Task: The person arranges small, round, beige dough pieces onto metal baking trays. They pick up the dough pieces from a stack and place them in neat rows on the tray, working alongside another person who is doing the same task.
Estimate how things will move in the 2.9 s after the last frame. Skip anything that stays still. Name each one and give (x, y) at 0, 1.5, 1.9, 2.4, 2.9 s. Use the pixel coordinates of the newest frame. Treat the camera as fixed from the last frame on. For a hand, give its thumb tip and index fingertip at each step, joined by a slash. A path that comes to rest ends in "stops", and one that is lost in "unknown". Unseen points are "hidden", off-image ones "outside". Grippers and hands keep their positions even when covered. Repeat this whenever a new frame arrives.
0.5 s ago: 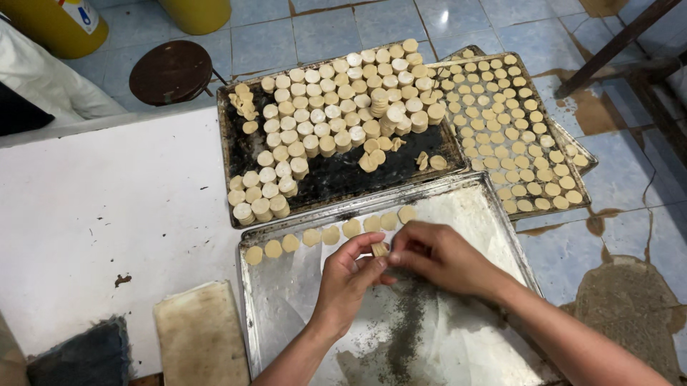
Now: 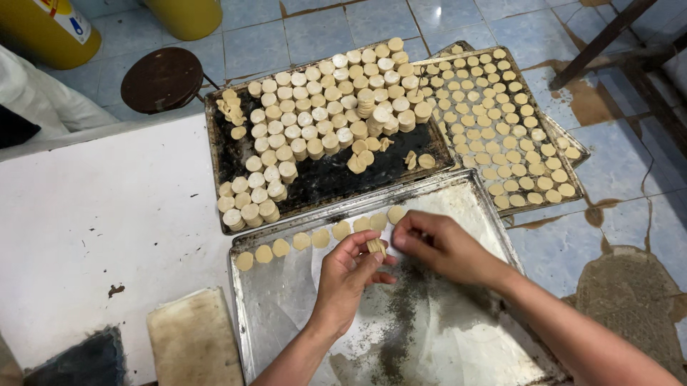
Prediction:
small stack of beige dough discs: (376, 247) (401, 243) (415, 243) (414, 246) (412, 253)
round beige dough piece: hidden (418, 224) (434, 212) (452, 199) (448, 197)
left hand: (382, 255)/(384, 235) (407, 252)/(407, 230) (414, 249)/(408, 233) (415, 252)/(413, 256) (413, 261)/(411, 265)
right hand: (398, 244)/(397, 246) (427, 221)/(428, 220) (447, 212)/(450, 216) (457, 203)/(468, 204) (456, 195)/(462, 193)

